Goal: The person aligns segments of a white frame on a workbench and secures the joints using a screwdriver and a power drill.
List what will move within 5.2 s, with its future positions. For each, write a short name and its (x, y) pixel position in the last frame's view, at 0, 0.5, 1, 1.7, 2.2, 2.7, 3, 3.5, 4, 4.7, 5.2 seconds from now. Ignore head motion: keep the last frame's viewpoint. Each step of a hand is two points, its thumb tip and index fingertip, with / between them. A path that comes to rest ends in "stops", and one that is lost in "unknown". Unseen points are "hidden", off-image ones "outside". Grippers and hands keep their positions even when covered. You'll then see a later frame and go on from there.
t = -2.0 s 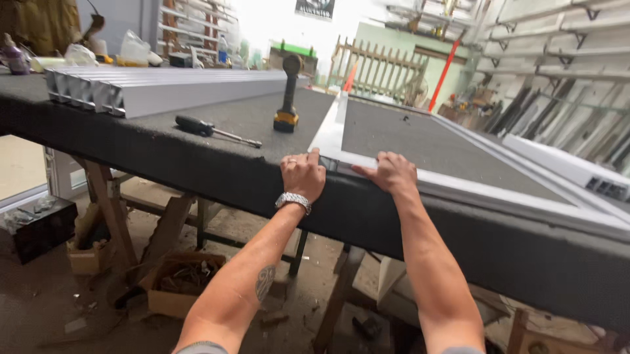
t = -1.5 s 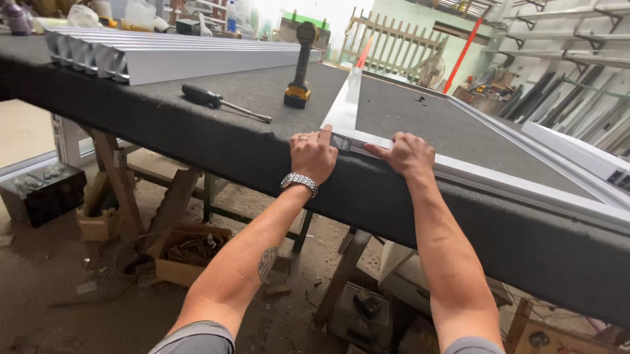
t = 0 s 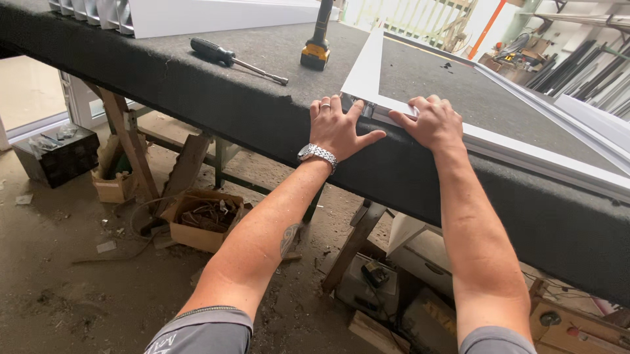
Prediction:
black-handled screwdriver: (233, 60) (233, 60) (233, 60) (272, 70) (272, 72) (280, 72) (290, 76) (289, 77) (280, 75) (274, 73) (280, 71)
left hand: (383, 137)/(360, 103) (343, 109)/(328, 88) (245, 64)/(256, 60) (271, 75)/(274, 77) (281, 78)/(284, 78) (282, 79)/(285, 78) (291, 83)/(293, 82) (292, 86)/(292, 83) (296, 83)/(297, 83) stops
right hand: (392, 113)/(410, 105) (402, 101)/(424, 94) (402, 101)/(422, 100) (398, 97)/(416, 99) (395, 96)/(413, 99) (396, 95)/(414, 101) (397, 96)/(415, 103) (383, 104)/(398, 93) (313, 125)/(352, 107) (315, 122)/(358, 98) (318, 129)/(358, 97)

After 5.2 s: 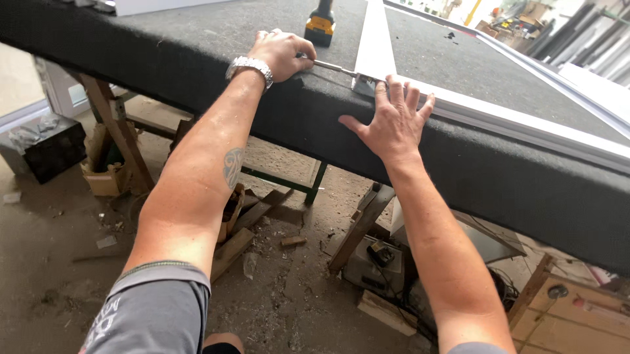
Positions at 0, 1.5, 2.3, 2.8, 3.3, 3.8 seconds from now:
black-handled screwdriver: (313, 61) (316, 65) (313, 62) (295, 58) stops
left hand: (314, 65)/(314, 64) (319, 69)/(313, 67) (322, 67)/(324, 62) (268, 48)/(268, 48) (267, 63)/(278, 50) (270, 56)/(279, 51)
right hand: (339, 119)/(380, 81) (339, 133)/(375, 83) (432, 105)/(453, 82) (429, 108)/(448, 85) stops

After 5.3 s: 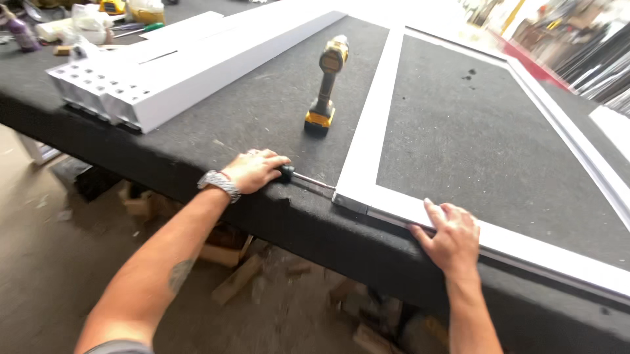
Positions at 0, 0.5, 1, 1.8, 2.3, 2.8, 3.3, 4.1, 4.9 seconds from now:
black-handled screwdriver: (293, 175) (302, 159) (300, 151) (267, 128) (281, 151) (290, 155) (279, 176) (249, 70) (262, 27)
white rectangular frame: (357, 185) (357, 185) (357, 185) (346, 124) (359, 126) (366, 159) (365, 156) outside outside
left hand: (279, 172)/(288, 161) (285, 171)/(290, 167) (286, 168)/(289, 166) (348, 177)/(377, 171) (370, 187)/(395, 183) (390, 220)/(402, 228) (386, 228)/(403, 232) (255, 23)/(261, 18) outside
right hand: (413, 228)/(426, 202) (415, 220)/(434, 189) (403, 223)/(432, 200) (263, 159)/(253, 162) (269, 168)/(285, 181) (286, 166)/(276, 190) (278, 196)/(274, 201) (257, 111)/(274, 116) (304, 51)/(301, 65)

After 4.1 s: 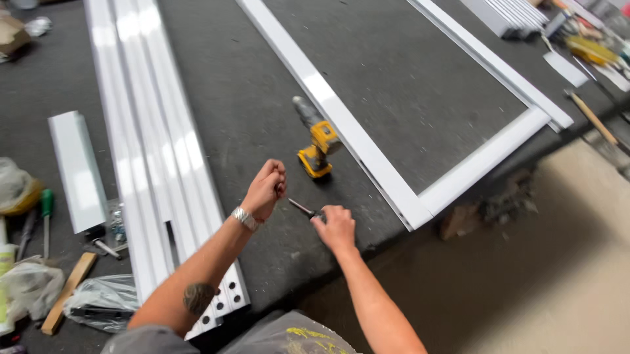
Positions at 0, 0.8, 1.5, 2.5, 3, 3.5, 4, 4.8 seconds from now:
black-handled screwdriver: (311, 214) (334, 201) stops
yellow and black cordless drill: (318, 141) (325, 149) (353, 169) (345, 180) (376, 210) (381, 289) (377, 264) (379, 256)
metal driver bit: hidden (293, 96) (329, 108) (303, 122) (368, 143) (406, 239) (408, 226) (408, 224)
left hand: (281, 179)/(283, 171) (289, 83)/(288, 78) (330, 102)/(330, 91) (347, 133)/(334, 127) (396, 166)/(386, 162) (398, 230)/(394, 217) (400, 200)/(411, 195) (402, 201)/(414, 195)
right hand: (314, 220)/(323, 211) (320, 161)/(321, 169) (343, 180)/(334, 175) (330, 185)/(328, 179) (377, 203)/(375, 201) (373, 304)/(396, 285) (368, 285)/(389, 265) (369, 277)/(394, 256)

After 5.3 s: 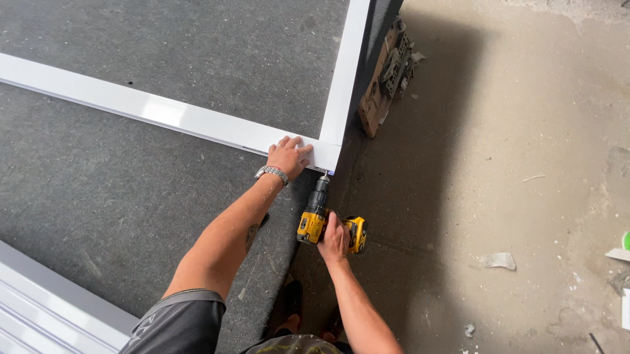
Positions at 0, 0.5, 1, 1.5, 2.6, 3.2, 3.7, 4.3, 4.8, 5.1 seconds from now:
white rectangular frame: (310, 153) (326, 137) (337, 131) (329, 134) (339, 131) (337, 135) (334, 139) (330, 142) stops
left hand: (309, 163)/(313, 147) (353, 129)/(346, 103) (350, 132)/(353, 107) (356, 118)/(345, 98) (355, 109)/(349, 90) (351, 106)/(344, 89) (355, 115)/(349, 97) (355, 117)/(351, 100) stops
right hand: (321, 234)/(328, 214) (321, 235)/(331, 209) (319, 228)/(331, 206) (316, 240)/(327, 208) (312, 223)/(324, 206) (315, 227)/(330, 205) (315, 227)/(327, 208) (321, 233)/(330, 209) (325, 239)/(333, 209) (324, 239)/(331, 211)

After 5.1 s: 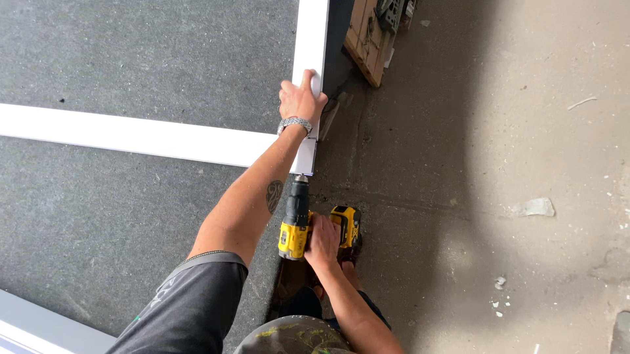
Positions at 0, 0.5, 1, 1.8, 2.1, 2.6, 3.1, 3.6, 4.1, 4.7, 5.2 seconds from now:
yellow and black cordless drill: (300, 226) (302, 223) (301, 224) (300, 223) (300, 223) (299, 222) (298, 222) (304, 211) (306, 210) (302, 208) (302, 206)
white rectangular frame: (279, 152) (277, 150) (276, 153) (277, 153) (279, 151) (284, 153) (282, 153) (289, 144) (293, 142) stops
left hand: (322, 96)/(313, 76) (319, 97)/(310, 77) (321, 98)/(311, 77) (322, 99)/(313, 78) (321, 98)/(313, 76) (328, 100)/(310, 78) (311, 108)/(297, 96) (291, 129)/(273, 131) (293, 129)/(277, 129) (293, 127)/(276, 127) (287, 120)/(274, 127)
right hand: (309, 245)/(311, 216) (310, 236)/(315, 211) (314, 246)/(314, 215) (312, 241)/(313, 214) (314, 240)/(313, 212) (309, 239)/(310, 203) (309, 235)/(309, 203) (315, 227)/(311, 196) (296, 221)/(309, 199) (299, 213)/(311, 195) (301, 214)/(308, 191)

